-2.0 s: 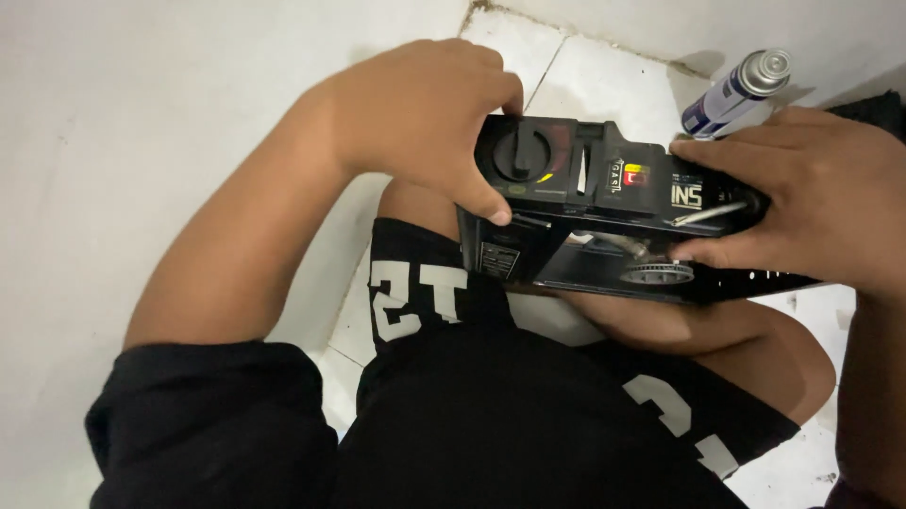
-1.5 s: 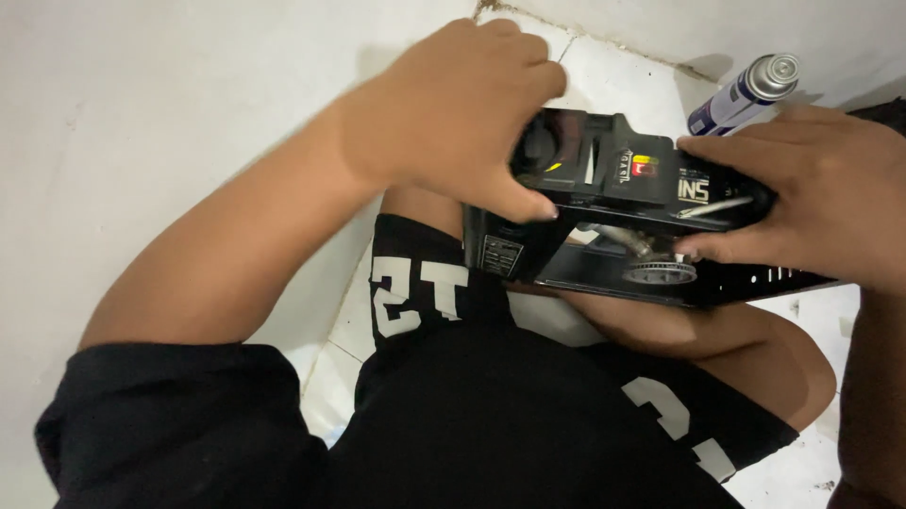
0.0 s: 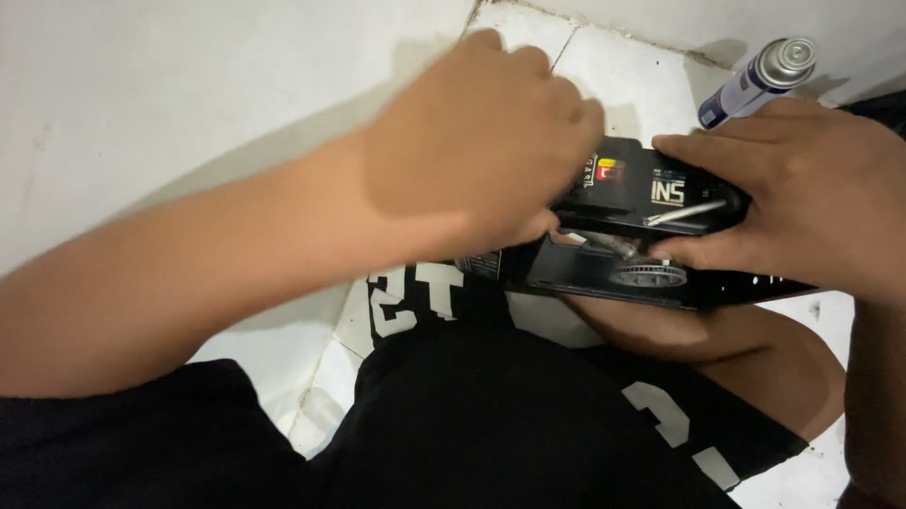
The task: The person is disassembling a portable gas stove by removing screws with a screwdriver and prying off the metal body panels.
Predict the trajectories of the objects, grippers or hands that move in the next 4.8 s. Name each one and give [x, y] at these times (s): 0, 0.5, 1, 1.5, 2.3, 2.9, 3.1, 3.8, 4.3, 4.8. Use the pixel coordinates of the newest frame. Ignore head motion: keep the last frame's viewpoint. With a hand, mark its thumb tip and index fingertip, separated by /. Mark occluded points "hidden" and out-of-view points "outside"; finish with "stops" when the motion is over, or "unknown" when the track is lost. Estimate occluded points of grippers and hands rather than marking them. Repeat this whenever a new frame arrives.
black portable gas stove: [623, 219] [608, 201] [607, 202] [610, 207] [611, 190] [645, 216] [625, 208] [635, 212] [618, 200] [612, 198]
black-handled screwdriver: [726, 204] [739, 192] [738, 192] [739, 198] [760, 181] [758, 234] [765, 234] [536, 239] [517, 218] [509, 223]
left hand: [555, 181]/[544, 133] [456, 211]/[459, 87] [485, 184]/[462, 93] [484, 192]/[451, 89] [427, 122]/[440, 109] [441, 115]/[463, 50] [487, 257]/[481, 79] [503, 235]/[468, 84] [498, 235]/[467, 97] [501, 233]/[465, 104]
right hand: [670, 255]/[678, 139] [684, 252]/[685, 127] [683, 255]/[685, 129] [683, 261]/[681, 133] [702, 238]/[710, 117] [703, 289]/[707, 154] [715, 277]/[718, 155] [554, 299]/[547, 234] [533, 256]/[526, 215] [507, 282]/[518, 220]

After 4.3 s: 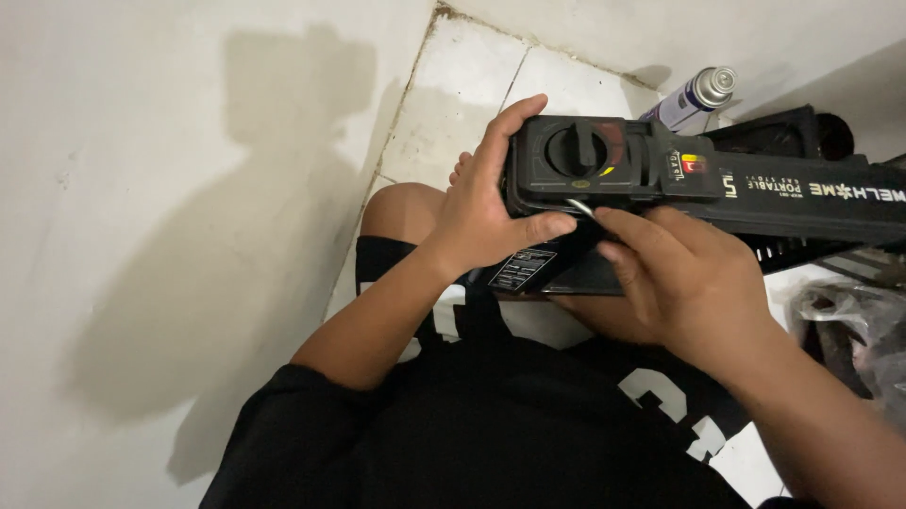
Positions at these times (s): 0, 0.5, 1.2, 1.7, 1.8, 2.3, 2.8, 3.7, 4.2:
black portable gas stove: [701, 191] [698, 189] [694, 192] [695, 189] [697, 192] [705, 192] [698, 259] [602, 163] [588, 157]
black-handled screwdriver: [595, 215] [591, 219] [602, 229] [610, 234] [608, 237] [627, 251] [827, 251] [638, 242] [588, 253]
left hand: [577, 232]/[538, 104] [578, 230]/[542, 110] [589, 238]/[545, 111] [595, 238]/[544, 108] [594, 237]/[547, 111] [595, 244]/[550, 119] [586, 307]/[568, 185] [574, 246]/[580, 248] [572, 265]/[579, 211]
right hand: [609, 250]/[608, 211] [586, 276]/[607, 215] [634, 270]/[619, 226] [627, 258]/[620, 237] [622, 260]/[620, 240] [633, 280]/[636, 239] [800, 291]/[812, 246] [604, 301]/[627, 232] [570, 283]/[582, 240]

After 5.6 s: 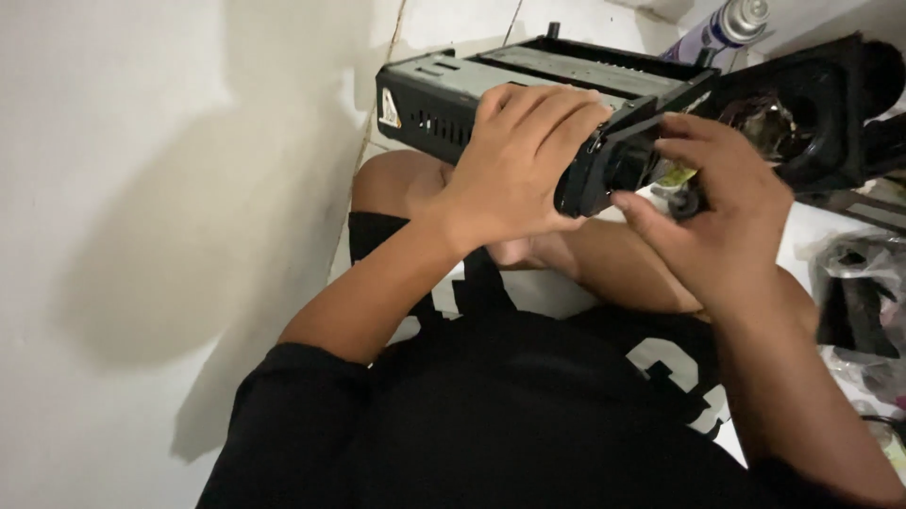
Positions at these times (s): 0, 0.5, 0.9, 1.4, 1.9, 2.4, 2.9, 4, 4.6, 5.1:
black portable gas stove: [552, 99] [545, 97] [561, 115] [564, 113] [546, 109] [547, 97] [559, 89] [672, 220] [627, 222] [617, 216]
black-handled screwdriver: [682, 202] [654, 216] [656, 203] [633, 209] [618, 196] [619, 166] [647, 146] [902, 248] [815, 238] [799, 230]
left hand: [603, 184]/[609, 111] [596, 193]/[617, 105] [601, 192]/[615, 101] [602, 186]/[611, 94] [600, 163]/[615, 78] [611, 140]/[617, 28] [602, 146]/[614, 10] [447, 75]/[511, 66] [440, 86]/[505, 101] [427, 76]/[482, 95]
right hand: [616, 199]/[663, 147] [606, 211]/[648, 127] [633, 196]/[653, 105] [610, 191]/[624, 114] [617, 181]/[607, 95] [615, 142]/[619, 46] [644, 163]/[643, 18] [845, 253]/[843, 206] [768, 242]/[803, 214] [751, 233]/[782, 206]

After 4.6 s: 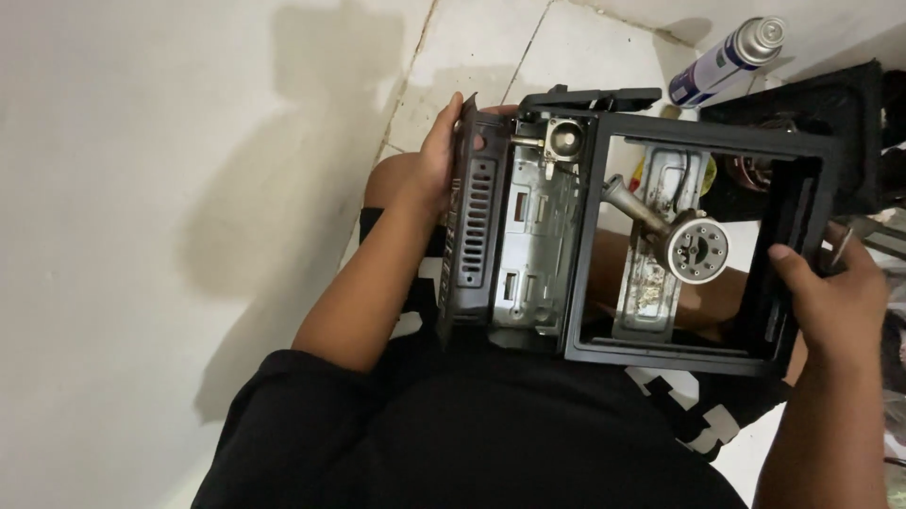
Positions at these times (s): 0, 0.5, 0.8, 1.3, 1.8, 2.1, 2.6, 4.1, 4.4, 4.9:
black portable gas stove: [637, 233] [627, 226] [614, 229] [696, 151] [706, 208] [715, 219] [694, 198] [513, 55] [607, 33] [579, 92]
black-handled screwdriver: [835, 257] [816, 247] [793, 256] [887, 333] [824, 362] [806, 347] [806, 410] [750, 137] [751, 146] [752, 154]
left hand: [457, 96]/[519, 112] [446, 88]/[498, 108] [420, 81]/[472, 108] [499, 73]/outside [535, 161]/outside [576, 176]/[597, 3] [562, 55]/outside [555, 31]/[535, 21] [507, 76]/[508, 43] [490, 110]/[556, 37]
right hand: [785, 259]/[822, 233] [766, 249]/[799, 223] [744, 262]/[791, 224] [807, 287]/[878, 273] [731, 319]/[879, 312] [723, 314]/[848, 267] [639, 376]/[741, 288] [714, 120]/[740, 91] [885, 120]/[860, 112] [738, 159]/[745, 163]

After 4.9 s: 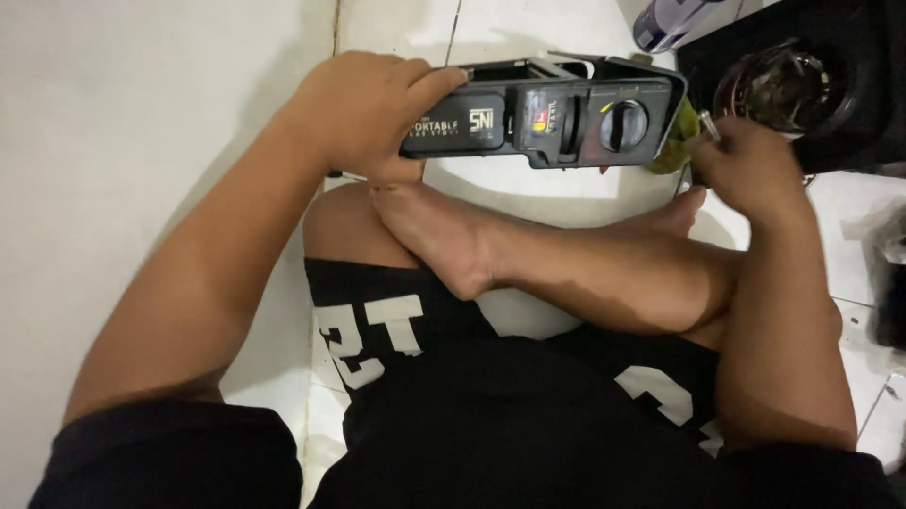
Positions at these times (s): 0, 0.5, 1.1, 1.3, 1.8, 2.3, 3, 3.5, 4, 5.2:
black portable gas stove: [495, 120] [491, 98] [473, 89] [474, 99] stops
black-handled screwdriver: [716, 139] [678, 129] [677, 132] [669, 154] [587, 266] [578, 267] [554, 245] [541, 258] [484, 291] [571, 241]
metal screwdriver shaft: hidden hidden hidden hidden [556, 262] [532, 259] [500, 254] [539, 239] [215, 164] hidden
left hand: [402, 158]/[453, 71] [405, 155]/[434, 43] [440, 117]/[430, 9] [497, 156]/[499, 65] [548, 264]/[532, 253] [540, 267]/[530, 256] [513, 266]/[483, 253] [527, 218]/[569, 223] [118, 114]/[122, 136] [525, 251]/[545, 235]
right hand: [700, 147]/[710, 147] [672, 148]/[675, 116] [675, 147]/[678, 114] [662, 182]/[665, 142] [581, 288]/[582, 256] [571, 289]/[570, 251] [569, 260]/[564, 225] [542, 272]/[524, 282] [501, 302]/[492, 318] [575, 258]/[559, 221]

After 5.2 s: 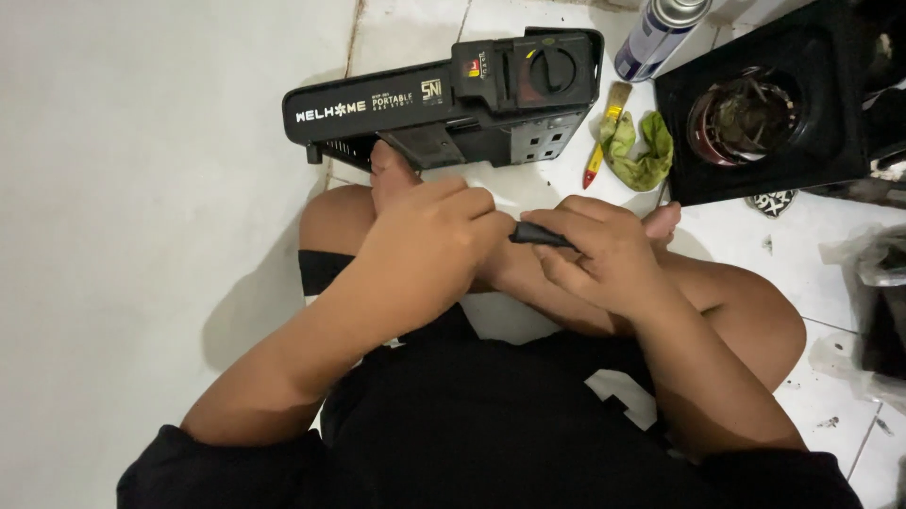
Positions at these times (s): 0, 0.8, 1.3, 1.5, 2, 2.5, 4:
black-handled screwdriver: [535, 235] [530, 233] [527, 229] [554, 181] [623, 164] [620, 161] [654, 143]
metal screwdriver shaft: hidden [493, 214] [515, 167] [525, 147] [603, 129] [604, 130] [621, 129]
left hand: [484, 243]/[502, 228] [482, 196]/[487, 144] [451, 126]/[499, 156] [481, 86]/[504, 44] [513, 126]/[474, 22] [508, 123]/[474, 11] [495, 144]/[496, 49]
right hand: [546, 253]/[529, 217] [536, 258]/[526, 236] [528, 235]/[514, 238] [562, 210]/[554, 176] [627, 193]/[631, 145] [621, 182]/[626, 149] [665, 159]/[647, 130]

